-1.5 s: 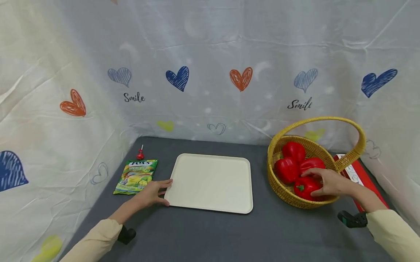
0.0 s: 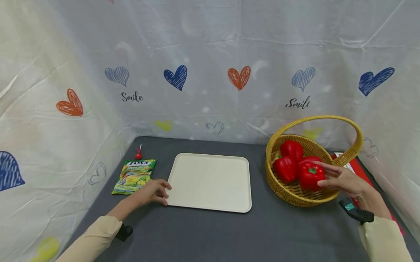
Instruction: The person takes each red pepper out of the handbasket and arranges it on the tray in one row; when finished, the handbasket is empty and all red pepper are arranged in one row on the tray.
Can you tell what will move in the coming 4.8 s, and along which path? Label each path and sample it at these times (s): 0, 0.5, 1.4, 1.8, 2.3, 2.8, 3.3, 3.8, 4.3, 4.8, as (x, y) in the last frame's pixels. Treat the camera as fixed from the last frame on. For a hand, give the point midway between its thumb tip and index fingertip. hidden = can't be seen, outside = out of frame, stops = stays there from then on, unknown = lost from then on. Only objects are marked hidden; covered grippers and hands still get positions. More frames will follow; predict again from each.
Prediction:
red bell pepper: (311, 176) (304, 169) (254, 163) (235, 161) (209, 155) (196, 152) (187, 152) (183, 152) stops
right hand: (316, 173) (308, 168) (258, 160) (237, 157) (211, 153) (198, 151) (189, 149) (185, 149) (187, 148) (212, 153)

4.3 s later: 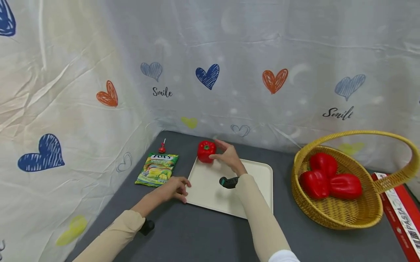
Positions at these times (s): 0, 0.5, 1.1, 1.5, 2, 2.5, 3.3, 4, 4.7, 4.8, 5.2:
red bell pepper: (315, 184) (315, 184) (315, 184) (315, 184) (312, 186) (313, 187) (323, 177) (294, 173) (244, 159) (240, 158) (231, 155)
right hand: (211, 148) (237, 157) (330, 175) (323, 168) (310, 175) (316, 179) (326, 174) (295, 168) (244, 156) (241, 154) (233, 152)

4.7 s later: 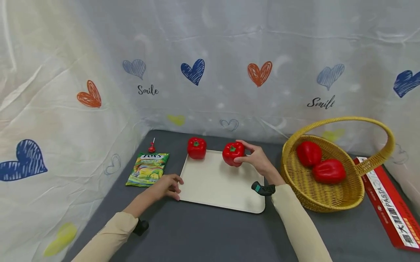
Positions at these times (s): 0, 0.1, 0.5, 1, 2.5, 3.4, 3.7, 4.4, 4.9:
red bell pepper: (234, 154) (230, 153) (221, 150) (218, 150) stops
right hand: (234, 150) (231, 149) (223, 147) (220, 147) (250, 168) (337, 166) (339, 164) (327, 162) (324, 166)

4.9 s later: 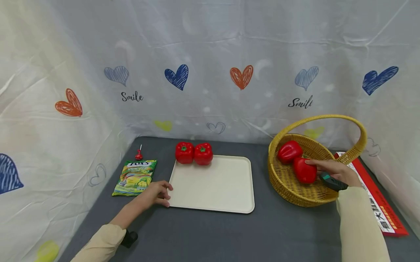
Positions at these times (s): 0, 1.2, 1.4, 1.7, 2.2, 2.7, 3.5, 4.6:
red bell pepper: (304, 170) (300, 161) (292, 162) (273, 160) (251, 156) (235, 156) (221, 155) (223, 155)
right hand: (307, 162) (302, 159) (294, 160) (276, 158) (253, 154) (236, 152) (223, 152) (282, 165)

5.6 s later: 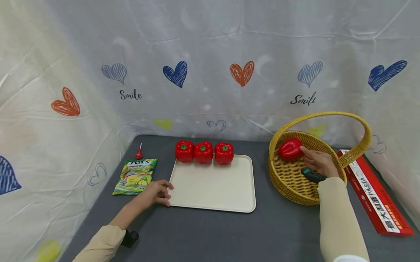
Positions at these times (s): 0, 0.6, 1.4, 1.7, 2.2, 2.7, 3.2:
red bell pepper: (291, 150) (285, 148) (292, 150) (295, 152) (284, 160) (254, 160) (244, 156)
right hand: (303, 150) (288, 148) (297, 148) (300, 151) (290, 159) (260, 157) (247, 153)

